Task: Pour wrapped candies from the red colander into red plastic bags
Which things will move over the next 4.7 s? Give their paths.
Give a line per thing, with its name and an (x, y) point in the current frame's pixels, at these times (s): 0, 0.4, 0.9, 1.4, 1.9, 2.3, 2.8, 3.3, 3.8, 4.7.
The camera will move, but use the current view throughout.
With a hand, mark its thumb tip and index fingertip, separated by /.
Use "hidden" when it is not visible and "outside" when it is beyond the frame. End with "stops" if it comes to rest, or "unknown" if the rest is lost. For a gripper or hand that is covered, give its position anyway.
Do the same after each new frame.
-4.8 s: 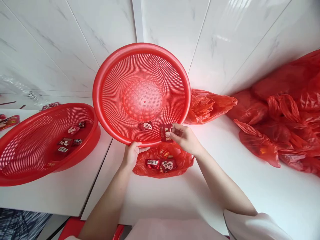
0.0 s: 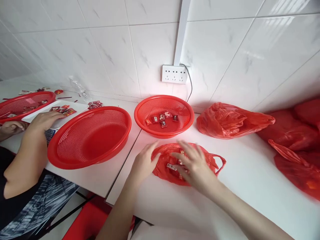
red plastic bag: (183, 163) (186, 164) (253, 170) (214, 173) (218, 170) (213, 177) (219, 170) (220, 166) (298, 143) hidden
left hand: (157, 155)/(156, 143) (156, 159)/(153, 165) (205, 132)/(199, 104) (212, 123)/(209, 136) (196, 140)/(208, 143) (196, 139)/(203, 143) (169, 138)/(171, 137) (179, 151)/(182, 144) (171, 140)/(170, 142) (172, 143)/(171, 145)
right hand: (178, 165)/(174, 154) (223, 160)/(221, 150) (291, 111)/(293, 102) (222, 136)/(217, 131) (215, 149)/(209, 146) (212, 143)/(211, 139) (267, 128)/(246, 129) (231, 149)/(230, 142) outside (264, 121)/(256, 115)

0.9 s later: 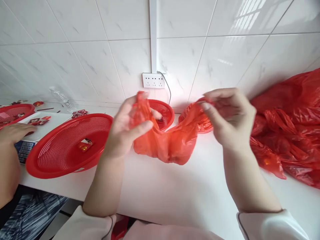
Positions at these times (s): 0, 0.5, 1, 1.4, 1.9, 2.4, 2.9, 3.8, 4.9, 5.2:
red plastic bag: (167, 140) (169, 154) (176, 152) (172, 156) (181, 153) (192, 154) (243, 129) hidden hidden hidden
bundle of red plastic bags: (197, 117) (197, 117) (197, 117) (197, 117) (197, 117) (197, 117) (197, 117) (203, 115) (223, 105) (213, 118)
left hand: (155, 124)/(153, 105) (171, 119)/(172, 130) (163, 134)/(171, 135) (164, 134)/(167, 136) (146, 137)/(146, 135) (158, 148)/(161, 142) (154, 140)/(154, 142) (156, 143)/(156, 145) stops
right hand: (205, 105)/(205, 99) (180, 129)/(177, 126) (176, 139)/(172, 137) (175, 135)/(175, 132) (214, 120)/(203, 123) (198, 141)/(199, 135) (266, 137)/(262, 129) (224, 116)/(219, 112) (273, 82)/(246, 83) (227, 98)/(227, 98)

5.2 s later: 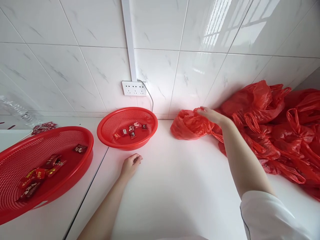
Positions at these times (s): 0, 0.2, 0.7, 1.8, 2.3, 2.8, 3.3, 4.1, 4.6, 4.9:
red plastic bag: hidden hidden hidden (192, 98) (154, 186) (145, 175) (151, 175) (150, 175) (145, 175) (154, 178)
left hand: (141, 157)/(142, 161) (141, 157)/(142, 161) (161, 155)/(162, 149) (182, 122)/(172, 106) (141, 163)/(150, 154) (107, 183)/(105, 166) (142, 163)/(139, 158) (136, 187)/(142, 163) (127, 154)/(126, 156) (125, 147)/(126, 147)
right hand: (203, 107)/(203, 106) (201, 112)/(197, 106) (189, 115)/(188, 115) (223, 100)/(228, 101) (177, 175)/(168, 174) (163, 172)/(158, 164) (180, 172)/(172, 171) (161, 179)/(153, 162) (160, 181)/(154, 161) (157, 165)/(150, 157)

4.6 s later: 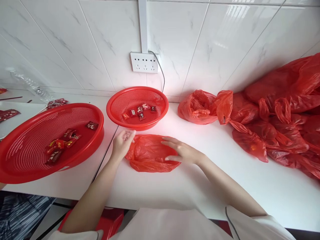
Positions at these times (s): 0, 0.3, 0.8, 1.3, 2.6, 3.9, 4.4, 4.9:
red plastic colander: (138, 107) (138, 108) (143, 98) (158, 95) (168, 103) (158, 100) (152, 99) (146, 96)
red plastic bag: (154, 153) (165, 156) stops
small dark wrapped candy: (141, 116) (141, 116) (141, 116) (141, 116) (159, 132) (174, 162) stops
red candy with white label: (133, 112) (133, 112) (133, 112) (133, 112) (133, 112) (133, 112) (161, 130) (166, 142)
left hand: (135, 132)/(134, 135) (133, 126)/(134, 127) (138, 133)/(142, 132) (146, 138)/(148, 134) (150, 141)/(153, 138) (147, 138)/(150, 135) (144, 136)/(148, 134) (140, 134)/(143, 130)
right hand: (168, 160)/(162, 142) (166, 146)/(159, 137) (175, 131)/(170, 124) (161, 139)/(161, 126) (160, 139)/(157, 129) (167, 130)/(165, 134) (162, 135)/(160, 128) unknown

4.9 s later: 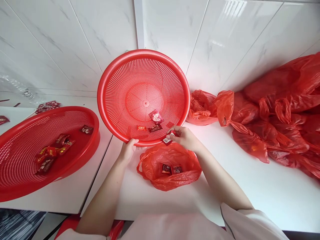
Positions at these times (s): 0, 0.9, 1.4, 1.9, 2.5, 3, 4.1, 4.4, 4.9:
red plastic colander: (144, 98) (158, 104) (158, 104) (168, 109) (153, 103) (156, 103) (150, 102) stops
red candy with white label: (168, 150) (176, 168) stops
dark red candy with white pattern: (155, 128) (165, 139) (169, 154) (166, 166) (166, 166) (166, 166) hidden hidden hidden
small orange wrapped candy: (142, 128) (142, 128) (142, 128) (152, 134) (164, 139) (174, 161) stops
pink and white wrapped candy: (156, 117) (156, 117) (156, 117) (156, 117) (156, 117) (156, 117) (169, 138) (169, 138) (166, 159)
left hand: (139, 139)/(142, 134) (146, 143)/(149, 143) (145, 143)/(148, 141) (148, 146)/(152, 143) (142, 141)/(146, 140) (144, 143)/(147, 143) (140, 140)/(144, 142) stops

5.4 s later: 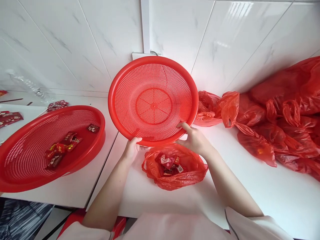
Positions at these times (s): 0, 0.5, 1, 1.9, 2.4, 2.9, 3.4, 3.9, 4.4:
red plastic colander: (52, 148) (44, 149) (88, 128) hidden hidden (145, 112) stops
red plastic colander: (154, 101) (195, 53) (241, 30) (7, 202) (53, 148) (48, 145) stops
red plastic bag: (174, 167) (174, 167) (174, 167) (174, 167) (174, 167) (174, 167) (178, 167) (179, 147) (165, 149)
left hand: (142, 137)/(148, 136) (99, 144)/(91, 138) (110, 144)/(112, 139) unknown
right hand: (177, 139)/(176, 128) (206, 122)/(221, 115) (228, 115)/(246, 110) (132, 170)/(136, 149) (95, 155)/(97, 142) (155, 152)/(147, 143) (211, 143)/(207, 136) (211, 119)/(207, 113) (190, 124)/(190, 119)

